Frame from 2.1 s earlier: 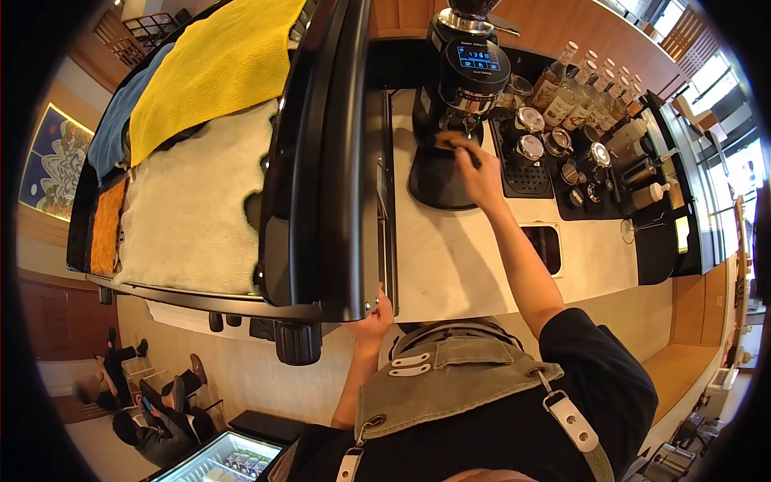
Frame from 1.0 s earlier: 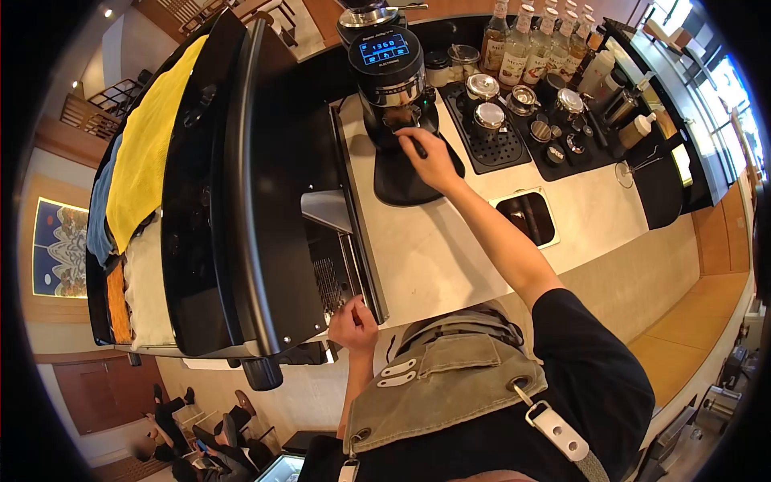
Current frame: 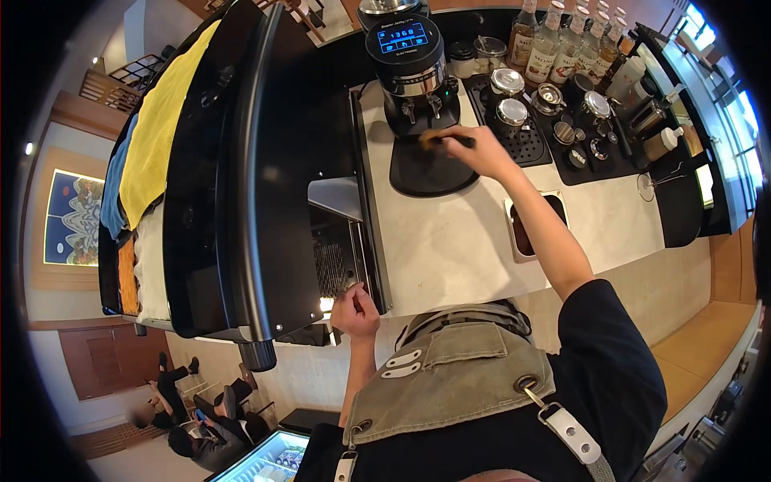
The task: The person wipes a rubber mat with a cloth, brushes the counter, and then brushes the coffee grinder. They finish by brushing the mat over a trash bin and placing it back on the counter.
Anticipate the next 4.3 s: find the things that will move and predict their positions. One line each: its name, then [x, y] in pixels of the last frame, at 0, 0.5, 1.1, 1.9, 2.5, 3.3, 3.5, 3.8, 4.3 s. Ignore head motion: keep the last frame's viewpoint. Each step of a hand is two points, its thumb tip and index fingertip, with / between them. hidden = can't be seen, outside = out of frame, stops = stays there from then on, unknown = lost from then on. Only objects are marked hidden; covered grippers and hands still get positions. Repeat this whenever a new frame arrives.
black-handled brush with tan bristles: [447, 140] [456, 125] [429, 137] [381, 118] [383, 130] [391, 145] [402, 146] [428, 136] [407, 139]
left hand: [357, 288]/[359, 283] [357, 288]/[358, 283] [358, 289]/[358, 284] [363, 293]/[366, 289] [368, 296]/[371, 292] [364, 298]/[367, 294] [365, 298]/[368, 296] [367, 299]/[371, 297] [364, 292]/[366, 289]
right hand: [448, 141]/[441, 134] [450, 135]/[445, 126] [421, 141]/[430, 131] [384, 139]/[387, 121] [382, 142]/[385, 130] [387, 145]/[393, 134] [401, 148]/[405, 140] [422, 143]/[427, 136] [405, 144]/[409, 137]

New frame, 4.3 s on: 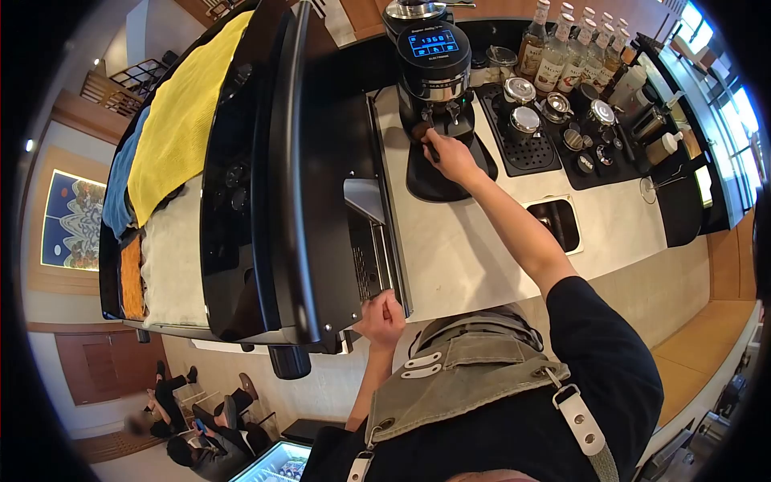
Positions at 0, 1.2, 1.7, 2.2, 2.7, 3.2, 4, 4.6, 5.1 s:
black-handled brush with tan bristles: [428, 143] [473, 149] [479, 146] [495, 116] [490, 122] [496, 115] [501, 79] [511, 56] [488, 106]
right hand: [426, 149]/[430, 142] [474, 156]/[474, 147] [482, 131]/[484, 136] [486, 119]/[487, 118] [484, 120]/[485, 116] [492, 113]/[490, 116] [502, 79]/[494, 85] [512, 48]/[505, 63] [489, 94]/[489, 102]

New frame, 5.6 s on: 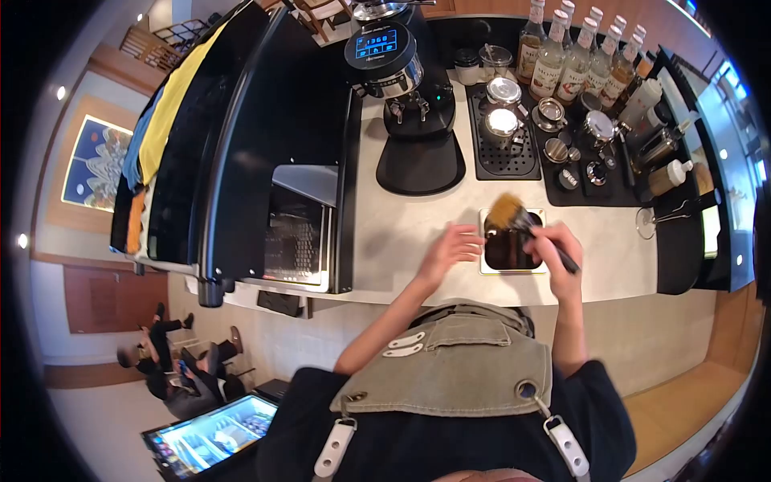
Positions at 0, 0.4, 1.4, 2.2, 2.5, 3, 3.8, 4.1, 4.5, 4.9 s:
black-handled brush with tan bristles: [530, 229] [613, 348] [571, 386] [598, 358] [589, 330] [599, 273] [609, 250] stops
left hand: [454, 228]/[475, 234] [608, 338]/[621, 330] [602, 369]/[603, 370] [616, 309]/[624, 335] [599, 254]/[584, 276] [548, 188]/[536, 223] [505, 136]/[516, 183] [511, 139]/[527, 185] [514, 146]/[525, 190] [500, 152]/[504, 189]
right hand: [542, 239]/[537, 234] [612, 359]/[605, 359] [575, 392]/[568, 393] [610, 379]/[603, 378] [591, 339]/[591, 333] [589, 285]/[600, 274] [600, 271]/[607, 257] [609, 252]/[609, 250] [626, 228]/[613, 248] [610, 193]/[601, 231]

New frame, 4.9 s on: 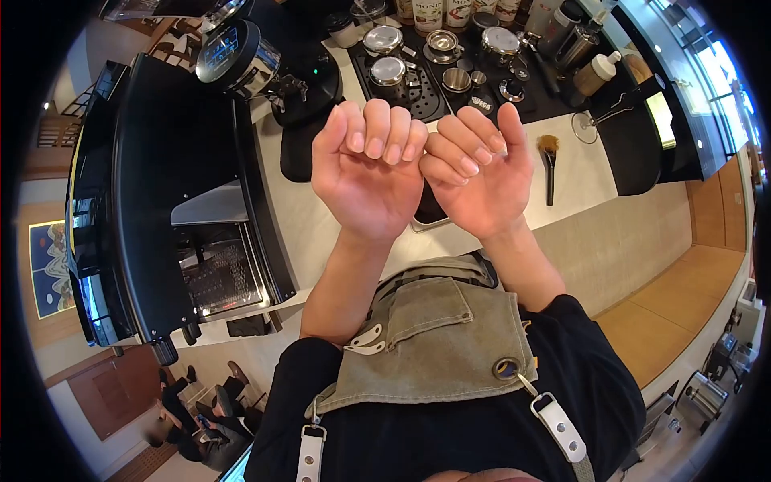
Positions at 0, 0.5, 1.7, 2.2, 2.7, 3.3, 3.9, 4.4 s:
black-handled brush with tan bristles: [549, 167] [549, 167] [549, 167] [549, 167] [549, 167] [549, 167] [557, 160] [465, 480]
black rubber grinder mat: [301, 151] [301, 151] [314, 150] [321, 185] [359, 217] [375, 355] outside outside
left hand: [332, 110]/[350, 150] [346, 177]/[349, 170] [288, 99]/[290, 108] [290, 98]/[293, 103] [347, 261]/[349, 241] [379, 372]/[380, 360] [446, 472]/[439, 466] outside
right hand: [507, 103]/[506, 153] [467, 188]/[459, 193] [339, 164]/[337, 183] [351, 201]/[350, 219] [385, 244]/[385, 266] [579, 174]/[553, 162] [554, 173]/[553, 161] [470, 481]/outside

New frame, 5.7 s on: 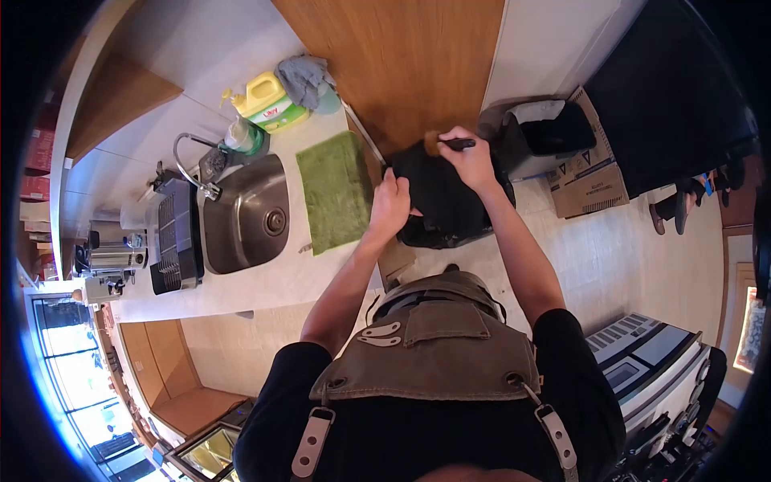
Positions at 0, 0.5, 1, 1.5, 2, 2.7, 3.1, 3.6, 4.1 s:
black-handled brush with tan bristles: [449, 143] [448, 161] [469, 169] [485, 145] [481, 119] [457, 145] [452, 156] [476, 191] [485, 143]
black rubber grinder mat: [435, 184] [407, 141] [407, 126] [428, 134] [443, 153] [436, 136] [437, 131] [442, 124] [460, 158]
left hand: [398, 172]/[402, 175] [360, 126]/[368, 137] [354, 113]/[362, 124] [376, 114]/[383, 125] [392, 121]/[397, 134] [380, 110]/[388, 121] [378, 103]/[386, 116] [376, 96]/[387, 108] [410, 110]/[416, 122]
right hand: [433, 152]/[436, 146] [435, 164]/[440, 158] [456, 175]/[460, 171] [462, 155]/[464, 151] [447, 127]/[452, 124] [447, 147]/[453, 144] [449, 162]/[452, 157] [476, 193]/[477, 189] [485, 136]/[492, 133]

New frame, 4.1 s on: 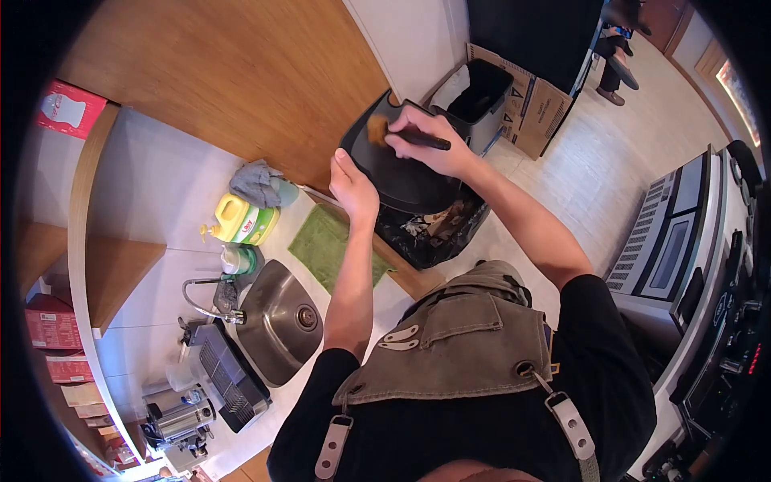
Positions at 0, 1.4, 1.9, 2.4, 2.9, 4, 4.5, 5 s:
black-handled brush with tan bristles: [407, 135] [442, 169] [389, 175] [410, 200] [492, 135] [587, 342] [590, 426] [581, 397]
black rubber grinder mat: [400, 160] [378, 154] [409, 160] [388, 153] [379, 142] [571, 289] [669, 285] [692, 289]
left hand: [339, 151]/[352, 158] [317, 154]/[331, 163] [347, 157]/[358, 167] [329, 161]/[338, 168] [320, 155]/[331, 160] [562, 262]/[563, 265] [668, 268]/[663, 263] [703, 268]/[701, 265]
right hand: [401, 129]/[405, 124] [438, 161]/[441, 152] [378, 180]/[381, 170] [410, 181]/[411, 176] [489, 137]/[491, 136] [583, 336]/[577, 335] [596, 422]/[593, 421] [587, 394]/[582, 393]

